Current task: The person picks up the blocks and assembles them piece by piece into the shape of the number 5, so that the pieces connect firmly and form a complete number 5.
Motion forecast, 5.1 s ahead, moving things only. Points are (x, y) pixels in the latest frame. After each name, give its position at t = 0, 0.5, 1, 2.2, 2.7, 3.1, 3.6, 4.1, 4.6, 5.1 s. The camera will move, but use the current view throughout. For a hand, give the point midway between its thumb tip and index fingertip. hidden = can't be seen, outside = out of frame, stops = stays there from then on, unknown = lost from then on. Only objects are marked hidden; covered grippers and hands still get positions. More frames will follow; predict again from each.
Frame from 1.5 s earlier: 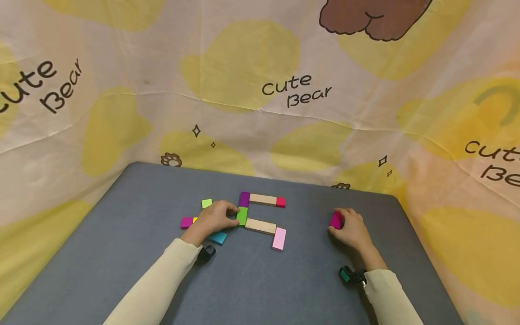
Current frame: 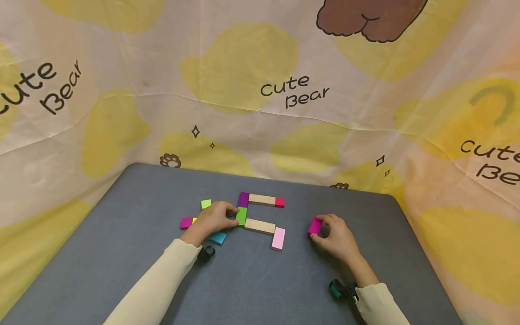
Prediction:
long magenta rectangular block: (314, 227) (296, 240) (278, 255) (267, 263) (267, 259) stops
left hand: (235, 217) (235, 217) (235, 217) (235, 217) (235, 217) (235, 217) (233, 214) (219, 231) (213, 236) (214, 237)
right hand: (311, 228) (292, 242) (274, 256) (266, 265) (266, 261) stops

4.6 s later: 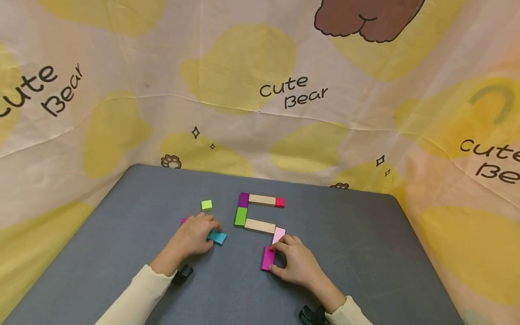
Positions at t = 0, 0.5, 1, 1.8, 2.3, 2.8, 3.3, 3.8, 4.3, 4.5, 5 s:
blue rectangular block: (217, 237) (216, 237) (224, 244) (244, 265) (248, 267) stops
left hand: (213, 237) (214, 237) (222, 245) (242, 265) (247, 269) (249, 268) (248, 263) (219, 235) (195, 223) stops

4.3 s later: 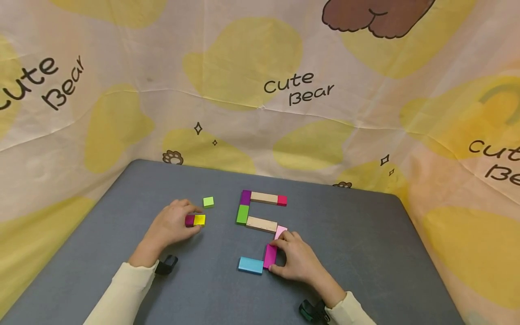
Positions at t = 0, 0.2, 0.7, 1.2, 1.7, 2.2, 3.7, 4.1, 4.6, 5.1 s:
small yellow square block: (200, 220) (200, 220) (199, 220) (202, 222) (216, 235) (225, 245) hidden (234, 257) stops
left hand: (197, 221) (194, 220) (195, 221) (199, 224) (212, 236) (222, 247) unknown

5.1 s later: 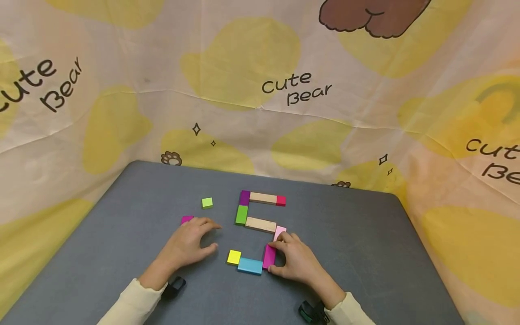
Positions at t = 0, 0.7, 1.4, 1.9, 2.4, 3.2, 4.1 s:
small magenta square block: (187, 219) (187, 219) (188, 221) (188, 223) (202, 234) (220, 247) (223, 249)
left hand: (215, 237) (196, 220) (184, 220) (185, 225) (199, 235) (218, 249) (221, 251)

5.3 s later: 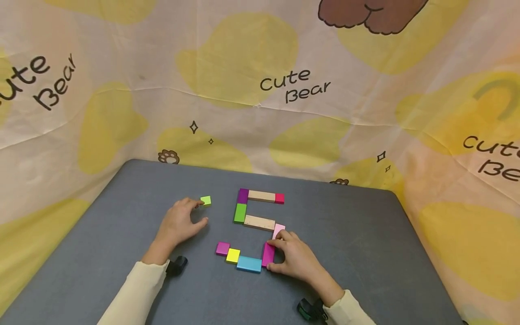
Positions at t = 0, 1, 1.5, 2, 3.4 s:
small light green square block: (206, 200) (206, 201) (206, 202) (207, 212) (218, 236)
left hand: (201, 212) (202, 201) (203, 203) (204, 213) (215, 237)

